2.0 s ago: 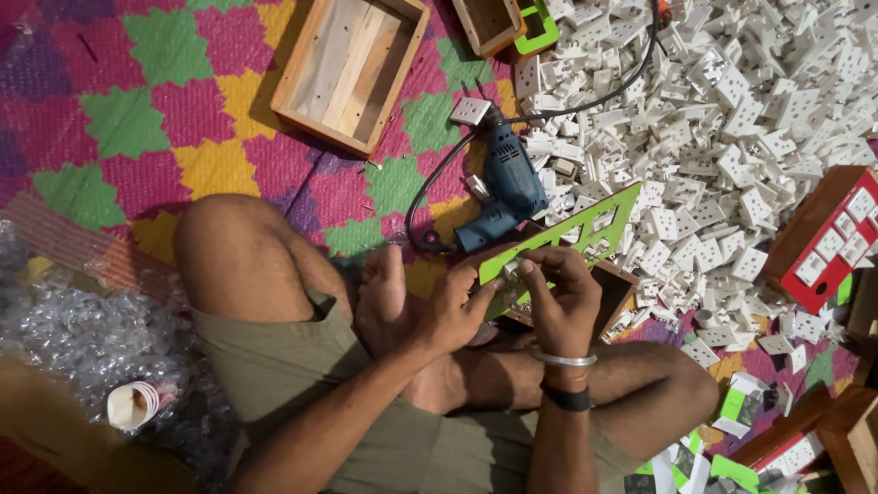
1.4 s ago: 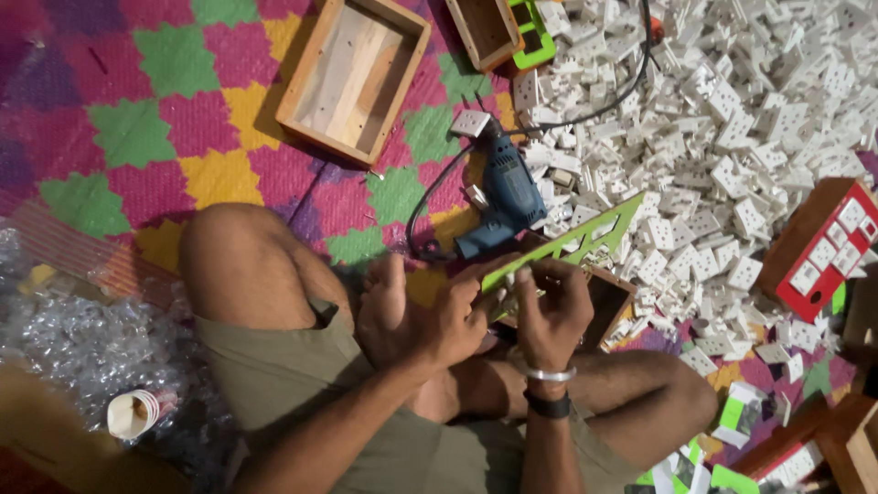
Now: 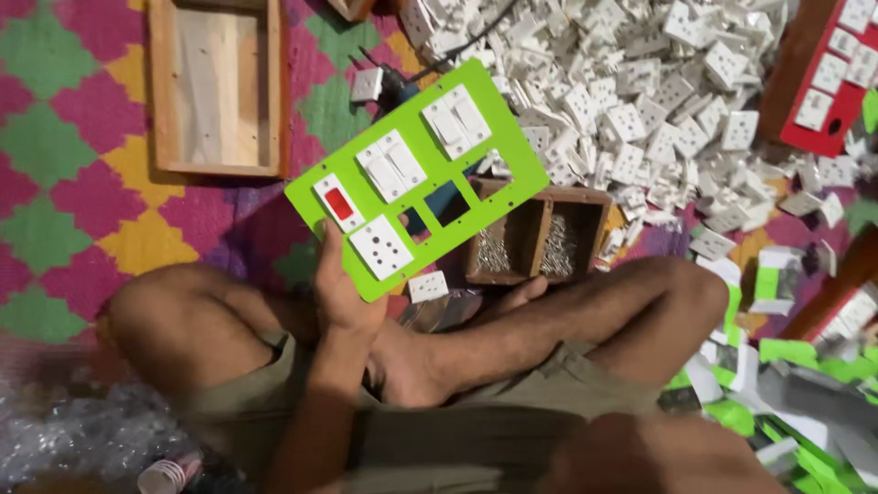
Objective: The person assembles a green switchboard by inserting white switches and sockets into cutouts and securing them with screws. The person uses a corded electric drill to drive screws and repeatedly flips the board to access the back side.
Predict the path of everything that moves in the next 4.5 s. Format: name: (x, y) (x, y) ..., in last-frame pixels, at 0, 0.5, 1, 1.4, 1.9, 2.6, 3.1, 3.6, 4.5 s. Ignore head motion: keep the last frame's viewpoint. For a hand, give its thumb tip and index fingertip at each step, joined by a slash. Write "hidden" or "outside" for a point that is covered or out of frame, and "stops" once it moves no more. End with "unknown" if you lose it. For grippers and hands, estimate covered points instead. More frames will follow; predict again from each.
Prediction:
green switchboard panel: (417, 178) (413, 188) (414, 201) (430, 202) (423, 209) stops
narrow white switch: hidden hidden (570, 142) (417, 230) (411, 245) (426, 242) stops
left hand: (320, 228)/(355, 195) (337, 221)/(374, 198) (348, 225)/(371, 211) (358, 222)/(379, 206) (342, 231)/(370, 205) (351, 235)/(371, 212) (358, 236)/(386, 224) (359, 239)/(385, 218) (357, 232)/(384, 222)
right hand: (299, 441)/(327, 404) (566, 124)/(577, 134) (549, 148)/(567, 120) (429, 256)/(413, 232) (436, 280)/(435, 260) (565, 227)/(557, 222) (447, 271)/(444, 262) (446, 269)/(444, 263) (555, 231)/(557, 224)

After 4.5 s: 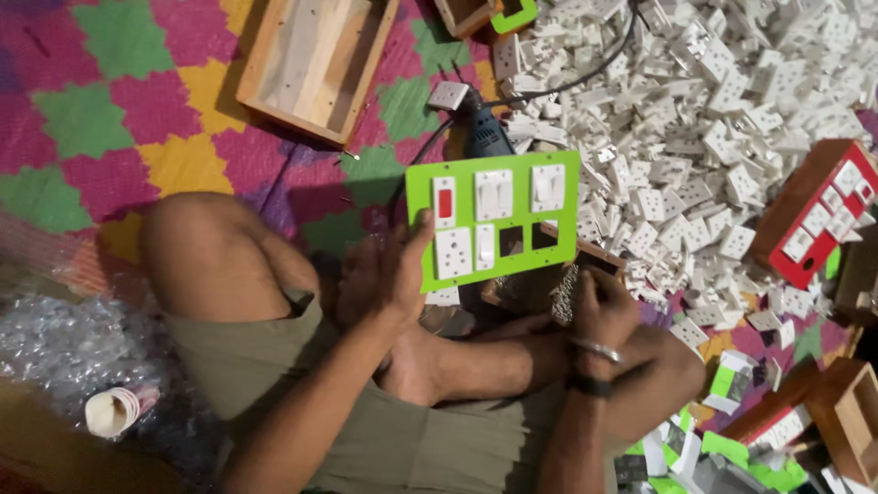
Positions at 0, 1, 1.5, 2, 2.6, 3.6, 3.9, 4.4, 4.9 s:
green switchboard panel: (492, 220) (513, 229) (527, 237) (538, 242) (531, 242) (570, 246) (567, 248) (567, 246) (573, 269)
narrow white switch: (484, 247) (493, 259) (512, 267) hidden hidden hidden hidden hidden hidden
left hand: (425, 216)/(446, 216) (446, 233)/(463, 219) (452, 240)/(428, 194) (517, 337)/(530, 276) (490, 279)/(488, 245) (537, 322)/(551, 306) (544, 324)/(550, 309) (548, 335)/(560, 305) (531, 319)/(570, 302)
right hand: (584, 273)/(586, 268) (503, 248)/(514, 264) (553, 276)/(549, 266) (566, 262)/(569, 243) (543, 273)/(552, 258) (574, 285)/(574, 271) (573, 283)/(569, 272) (582, 282)/(573, 266) (602, 277)/(584, 263)

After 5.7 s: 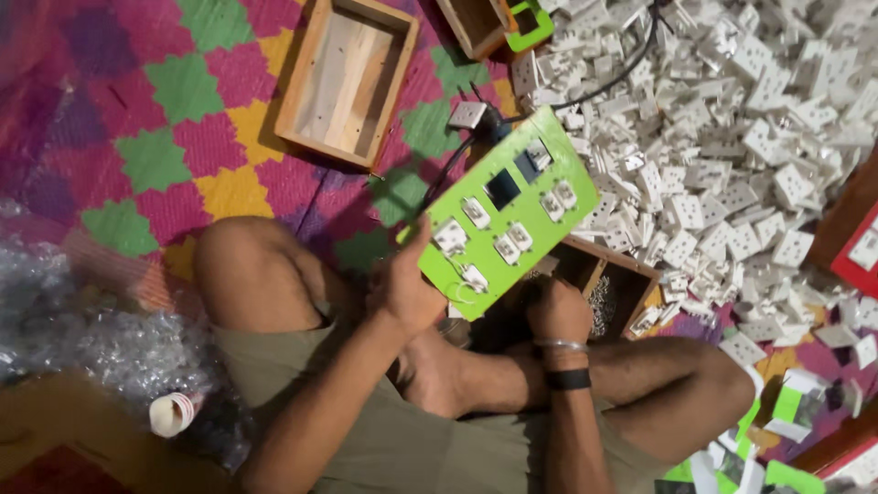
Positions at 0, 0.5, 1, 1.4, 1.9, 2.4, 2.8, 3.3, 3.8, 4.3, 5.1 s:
green switchboard panel: (502, 213) (521, 256) (516, 252) (514, 251) (509, 255) (510, 252) (492, 212) (490, 226) (520, 274) stops
narrow white switch: (475, 213) (504, 253) (504, 252) (503, 249) (496, 252) (497, 247) (474, 214) (478, 223) hidden hidden hidden
left hand: (418, 216)/(459, 207) (459, 252)/(491, 247) (462, 254)/(493, 243) (458, 254)/(489, 246) (451, 250)/(487, 243) (451, 251)/(485, 243) (453, 257)/(443, 226) (436, 250)/(440, 253) (478, 274)/(502, 263) (477, 277)/(504, 262) (479, 285)/(503, 263)
right hand: (539, 292)/(536, 284) (534, 281)/(535, 274) (523, 271)/(525, 267) (510, 272)/(519, 269) (490, 280)/(512, 270) (491, 275)/(518, 265) (548, 273)/(557, 274) (535, 283)/(542, 278) (525, 273)/(531, 267) (527, 272)/(528, 265) (527, 263)/(537, 265)

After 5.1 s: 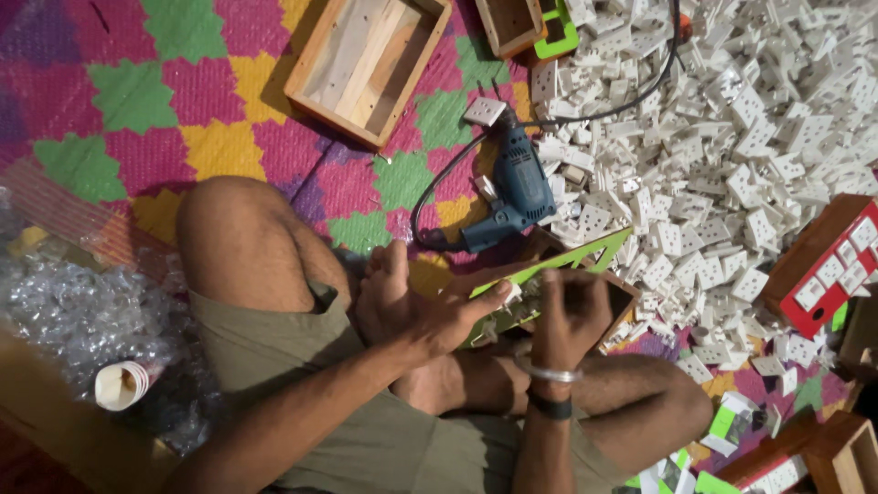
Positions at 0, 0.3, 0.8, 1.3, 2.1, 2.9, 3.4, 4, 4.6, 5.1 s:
green switchboard panel: (546, 277) (550, 275) (593, 247) (507, 214) (519, 244) (523, 237) stops
narrow white switch: hidden hidden (565, 277) (503, 246) (507, 269) stops
left hand: (507, 287)/(528, 268) (508, 287)/(525, 271) (487, 279)/(494, 233) (444, 218)/(474, 204) (443, 228)/(477, 227) (461, 237)/(476, 230) (456, 230)/(487, 231) (453, 226)/(481, 224) (450, 235)/(476, 242) (438, 229)/(479, 222)
right hand: (553, 271)/(561, 274) (546, 275)/(553, 280) (624, 297)/(619, 293) (679, 252)/(699, 259) (573, 278)/(584, 262) (609, 298)/(598, 298) (544, 283)/(542, 295) (554, 296)/(556, 288) (539, 289)/(536, 282) (546, 286)/(544, 288)

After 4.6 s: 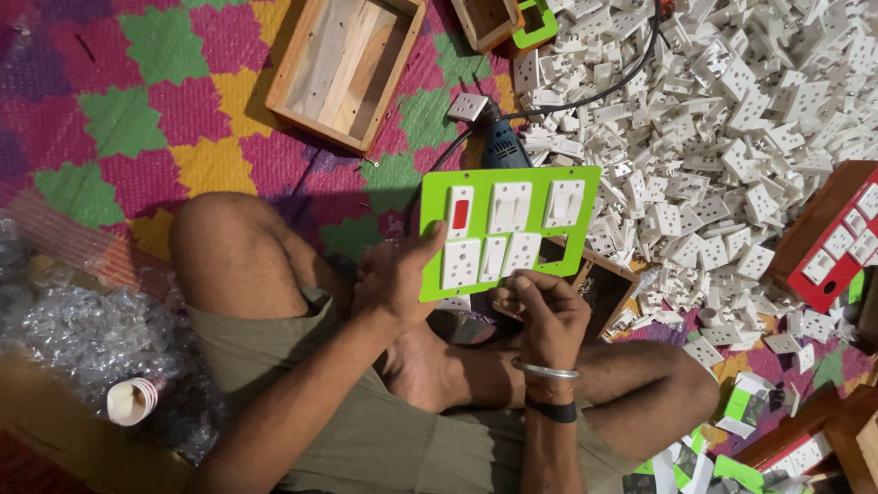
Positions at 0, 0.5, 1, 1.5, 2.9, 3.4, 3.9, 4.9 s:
green switchboard panel: (508, 232) (506, 228) (492, 214) (496, 233) (513, 247) (507, 241) (532, 268) (479, 219)
narrow white switch: (492, 258) (490, 260) (486, 244) (488, 259) (498, 275) (495, 268) (481, 257) (452, 233)
white five-pin socket: (521, 254) (526, 255) (520, 237) (518, 254) (522, 272) (529, 264) (551, 292) (472, 200)
left hand: (431, 232)/(460, 238) (417, 227)/(460, 217) (436, 240)/(442, 211) (446, 272)/(441, 230) (451, 248)/(476, 223) (462, 275)/(461, 234) (511, 359)/(558, 310) (411, 228)/(452, 217)
right hand: (527, 280)/(524, 272) (532, 276)/(531, 278) (575, 294)/(585, 294) (589, 294)/(601, 300) (536, 260)/(540, 252) (601, 265)/(616, 253) (643, 270)/(642, 239) (522, 281)/(519, 274)

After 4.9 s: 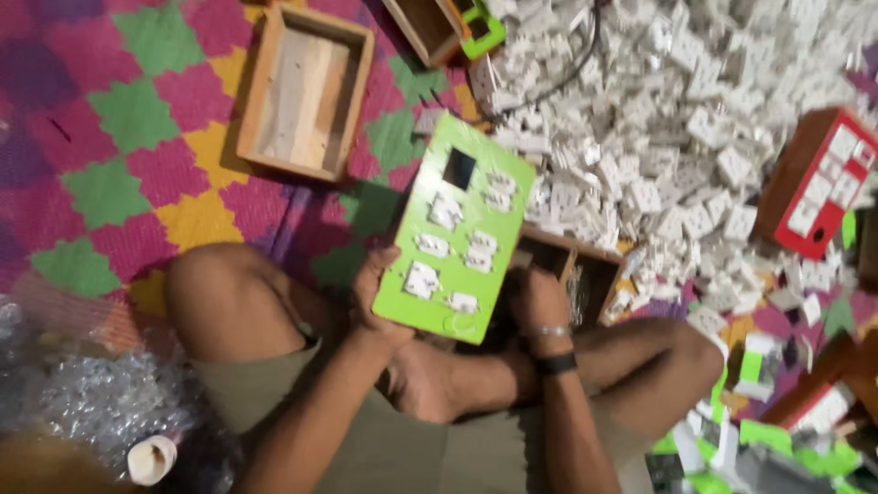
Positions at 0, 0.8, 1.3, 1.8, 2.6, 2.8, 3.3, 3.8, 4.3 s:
green switchboard panel: (456, 228) (480, 261) (480, 261) (480, 259) (483, 267) (484, 268) (482, 271) (480, 267) (478, 282)
narrow white switch: (432, 246) (468, 281) (467, 279) (466, 277) (467, 283) (469, 283) (464, 284) stops
white five-pin socket: (446, 211) (483, 249) stops
left hand: (392, 247)/(430, 230) (435, 283)/(464, 241) (436, 280)/(465, 242) (433, 278)/(462, 239) (433, 281)/(463, 244) (435, 281)/(465, 244) (430, 282)/(463, 246) (414, 274)/(431, 254) (430, 279)/(456, 264)
right hand: (513, 279)/(509, 273) (509, 257)/(504, 252) (508, 258)/(504, 256) (504, 260)/(507, 258) (496, 270)/(508, 267) (497, 269)/(512, 264) (483, 279)/(507, 266) (510, 282)/(510, 268) (497, 302)/(494, 283)

